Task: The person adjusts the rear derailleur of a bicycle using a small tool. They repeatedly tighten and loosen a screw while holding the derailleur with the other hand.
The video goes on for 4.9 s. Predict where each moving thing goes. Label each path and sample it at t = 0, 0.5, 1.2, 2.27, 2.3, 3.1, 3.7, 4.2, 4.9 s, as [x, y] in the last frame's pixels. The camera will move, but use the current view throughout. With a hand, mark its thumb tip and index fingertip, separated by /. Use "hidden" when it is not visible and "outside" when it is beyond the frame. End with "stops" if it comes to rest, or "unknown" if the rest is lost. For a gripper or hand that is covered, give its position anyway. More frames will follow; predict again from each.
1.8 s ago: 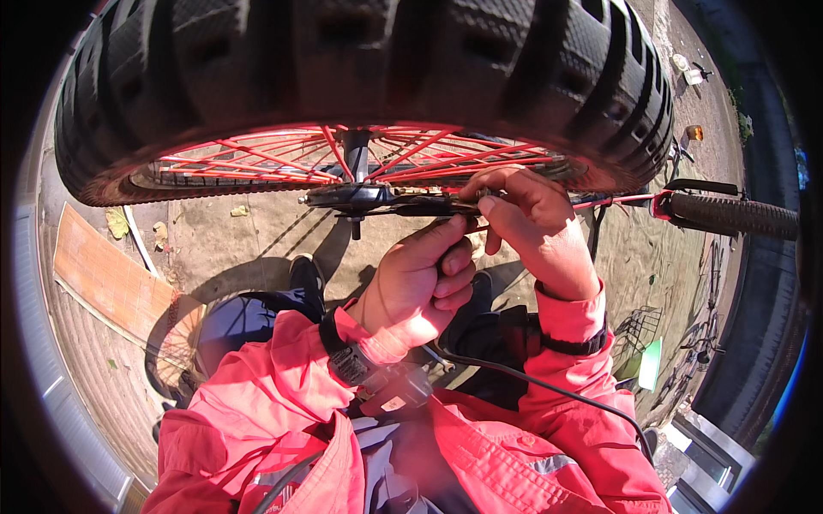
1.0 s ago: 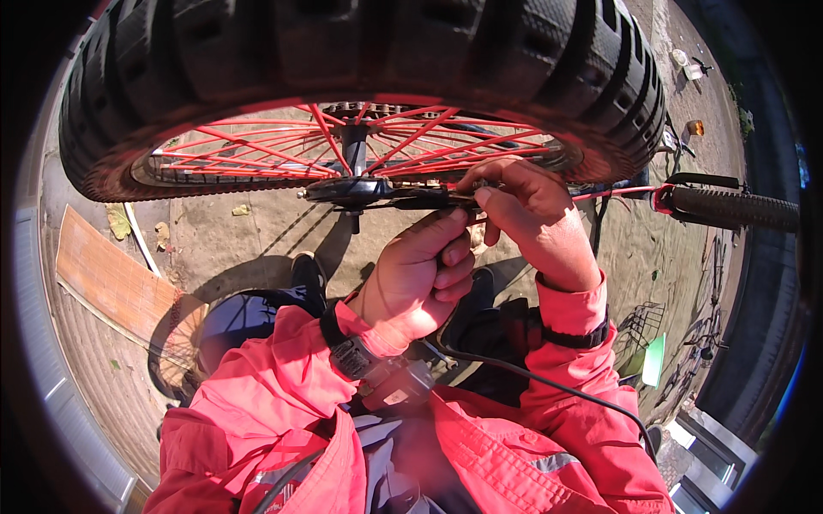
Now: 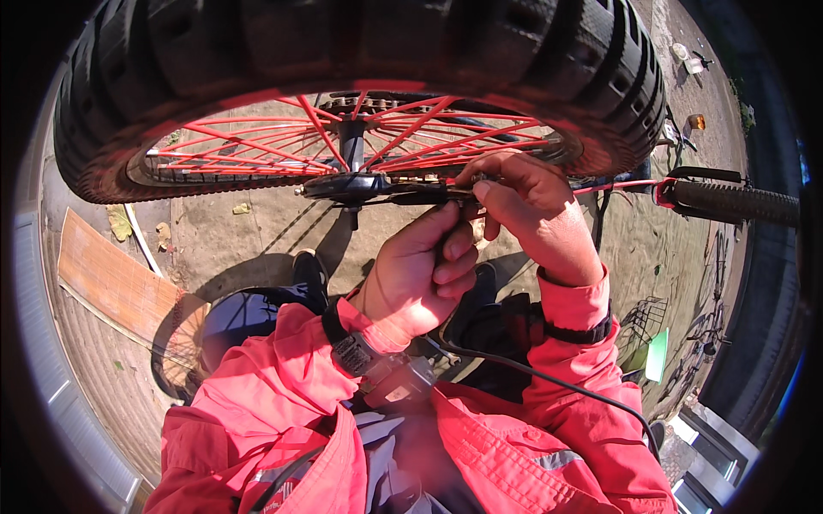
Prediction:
red-sheathed brake cable with steel inner wire: [592, 189] [592, 189] [592, 189] [590, 190] [590, 190] [591, 189] [593, 189] [597, 189] [575, 186]
left hand: [444, 200]/[467, 215] [446, 204]/[466, 214] [446, 201]/[464, 218] [451, 200]/[464, 211] [450, 200]/[464, 211] [453, 198]/[477, 202] [453, 197]/[459, 213] [444, 224]/[447, 231] [428, 243]/[436, 242]
right hand: [481, 189]/[463, 182] [475, 191]/[465, 178] [476, 190]/[463, 178] [478, 189]/[464, 174] [478, 189]/[464, 174] [492, 168]/[465, 172] [505, 179]/[477, 167] [509, 196]/[501, 177] [486, 212]/[489, 197]

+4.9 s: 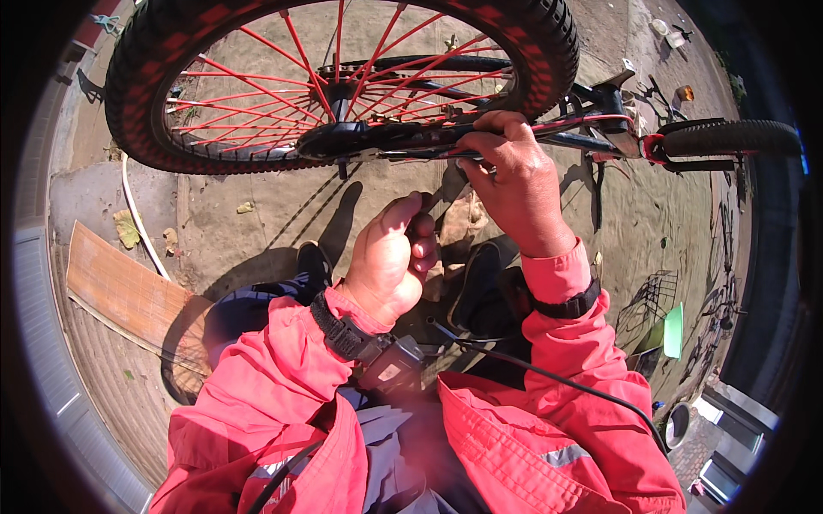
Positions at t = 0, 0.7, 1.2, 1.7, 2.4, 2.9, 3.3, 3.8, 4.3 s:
red-sheathed brake cable with steel inner wire: [547, 126] [548, 132] [535, 139] [540, 139] [549, 138] [541, 135] [535, 137] [554, 147] [582, 126]
left hand: [414, 197]/[424, 199] [406, 202]/[410, 202] [400, 197]/[404, 196] [395, 191]/[399, 189] [407, 139]/[411, 196] [353, 146]/[356, 201] [321, 143]/[328, 189] [351, 136]/[394, 153] [360, 129]/[389, 133]
right hand: [466, 163]/[466, 145] [478, 178]/[483, 165] [455, 190]/[455, 169] [458, 188]/[460, 173] [460, 188]/[450, 177] [448, 191]/[445, 179] [454, 193]/[454, 185] [444, 205]/[440, 181] [520, 169]/[515, 152]

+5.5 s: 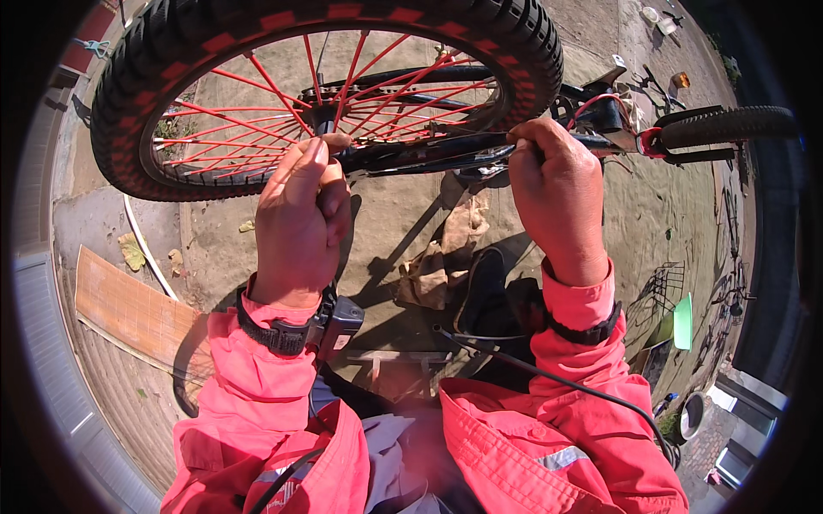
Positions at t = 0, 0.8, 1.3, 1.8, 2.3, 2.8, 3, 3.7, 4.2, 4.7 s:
left hand: [316, 145]/[345, 143] [334, 144]/[348, 139] [346, 141]/[350, 130] [320, 156]/[332, 141] [359, 157]/[364, 125] [362, 155]/[363, 132] [373, 153]/[374, 120] [383, 151]/[380, 144] [348, 163]/[342, 167] [335, 165]/[333, 166]
right hand: [522, 144]/[515, 135] [508, 135]/[501, 132] [473, 135]/[464, 133] [468, 134]/[456, 127] [461, 136]/[449, 124] [457, 189]/[447, 128] [464, 195]/[446, 124] [460, 161]/[457, 123] [465, 144]/[458, 124] [450, 139]/[449, 119]

